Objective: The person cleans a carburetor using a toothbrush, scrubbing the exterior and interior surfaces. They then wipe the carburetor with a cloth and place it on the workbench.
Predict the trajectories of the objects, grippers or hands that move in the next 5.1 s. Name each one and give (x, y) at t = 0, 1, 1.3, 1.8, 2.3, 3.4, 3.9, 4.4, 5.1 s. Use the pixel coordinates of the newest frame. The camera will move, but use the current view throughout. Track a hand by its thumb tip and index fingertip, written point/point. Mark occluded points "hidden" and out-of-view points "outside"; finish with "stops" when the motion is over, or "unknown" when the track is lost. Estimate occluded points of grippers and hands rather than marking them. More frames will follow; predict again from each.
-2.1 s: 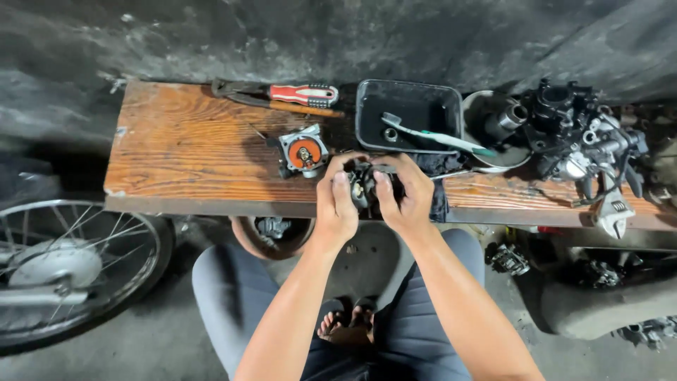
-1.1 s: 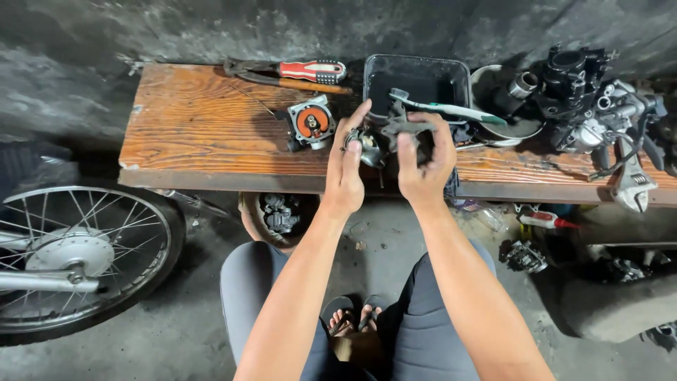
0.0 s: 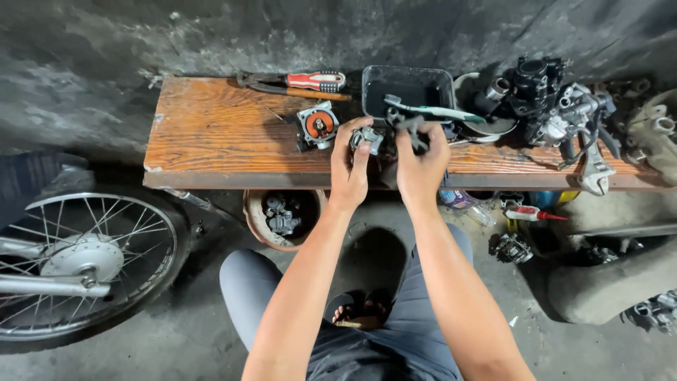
silver metal carburetor body: (367, 142) (369, 136) (366, 140) (372, 142) (375, 144) (385, 146) (380, 144) (381, 148) (386, 146)
gray cleaning rag: (408, 132) (414, 141) (395, 153) (419, 155) (398, 173) (407, 152) (398, 141) (398, 146) (411, 150)
left hand: (363, 143)/(370, 119) (382, 140)/(373, 114) (381, 146)/(381, 119) (382, 153)/(389, 122) (379, 154)/(385, 122) (389, 158)/(379, 117) (386, 154)/(382, 118) (388, 154)/(387, 121) (388, 157)/(386, 126)
right hand: (407, 133)/(415, 134) (419, 135)/(417, 126) (394, 152)/(383, 141) (428, 147)/(420, 140) (394, 157)/(390, 153) (403, 133)/(404, 124) (390, 148)/(381, 142) (391, 151)/(384, 145) (410, 132)/(410, 130)

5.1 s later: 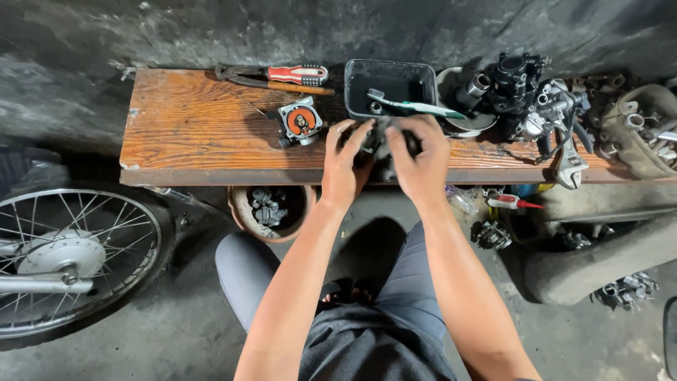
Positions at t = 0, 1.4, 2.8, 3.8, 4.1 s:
gray cleaning rag: (392, 148) (393, 149) (374, 139) (384, 142) (400, 138)
left hand: (371, 153)/(368, 122) (369, 149)/(363, 127) (368, 150)/(353, 119) (366, 146)/(359, 121) (369, 146)/(361, 121)
right hand: (391, 131)/(391, 129) (391, 142)/(381, 137) (363, 155)/(370, 135) (390, 154)/(378, 141) (403, 134)/(405, 120)

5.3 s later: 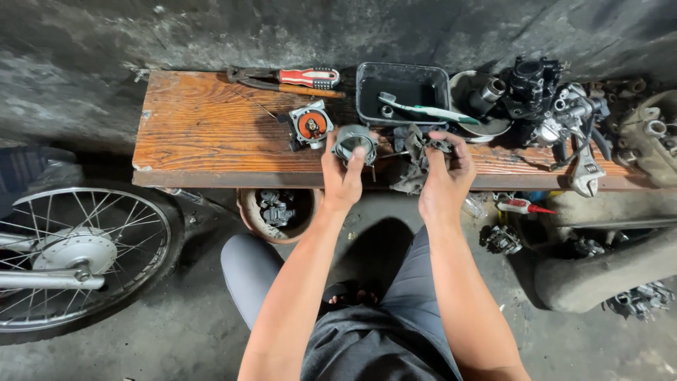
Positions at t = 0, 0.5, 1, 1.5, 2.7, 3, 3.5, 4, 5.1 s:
silver metal carburetor body: (354, 146) (364, 151) (350, 144) (337, 141) (355, 166) (356, 165) (367, 172) (373, 162) (381, 152)
gray cleaning rag: (418, 159) (431, 151) (435, 170) (466, 142) (379, 147) (361, 150) (356, 152) (373, 147) (376, 140)
left hand: (362, 148)/(361, 134) (347, 138)/(363, 138) (364, 135)/(335, 125) (319, 130)/(320, 122) (330, 150)/(361, 127) (332, 133)/(327, 122) (339, 133)/(343, 120) (351, 140)/(359, 127) (389, 154)/(377, 143)
right hand: (427, 149)/(430, 134) (440, 143)/(446, 133) (448, 162)/(455, 150) (474, 134)/(490, 125) (397, 140)/(398, 132) (384, 175)/(393, 137) (360, 173)/(373, 134) (359, 176)/(381, 139) (410, 137)/(383, 122)

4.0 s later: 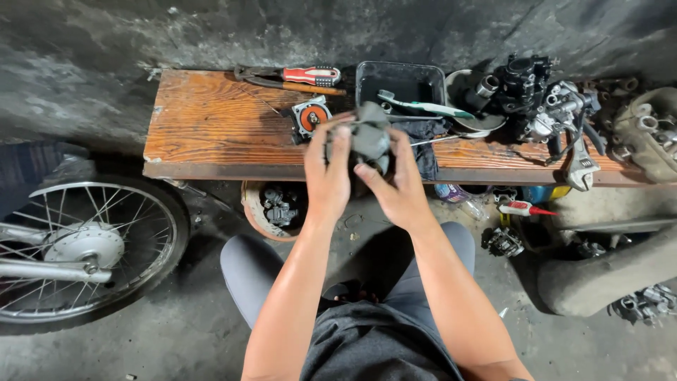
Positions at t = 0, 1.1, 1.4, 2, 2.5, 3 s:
silver metal carburetor body: (367, 151) (377, 147) (382, 145) (381, 151) (386, 143) (387, 143)
gray cleaning rag: (367, 138) (372, 134) (377, 131) (376, 141) (382, 128) (378, 139)
left hand: (346, 129)/(353, 119) (384, 146)/(373, 136) (391, 141)/(376, 138) (375, 111)/(370, 123) (392, 140)/(388, 136) (389, 159)/(381, 155)
right hand: (354, 165)/(375, 131) (404, 131)/(379, 118) (409, 131)/(386, 117) (399, 134)/(383, 122) (403, 127)/(383, 110) (409, 130)/(375, 120)

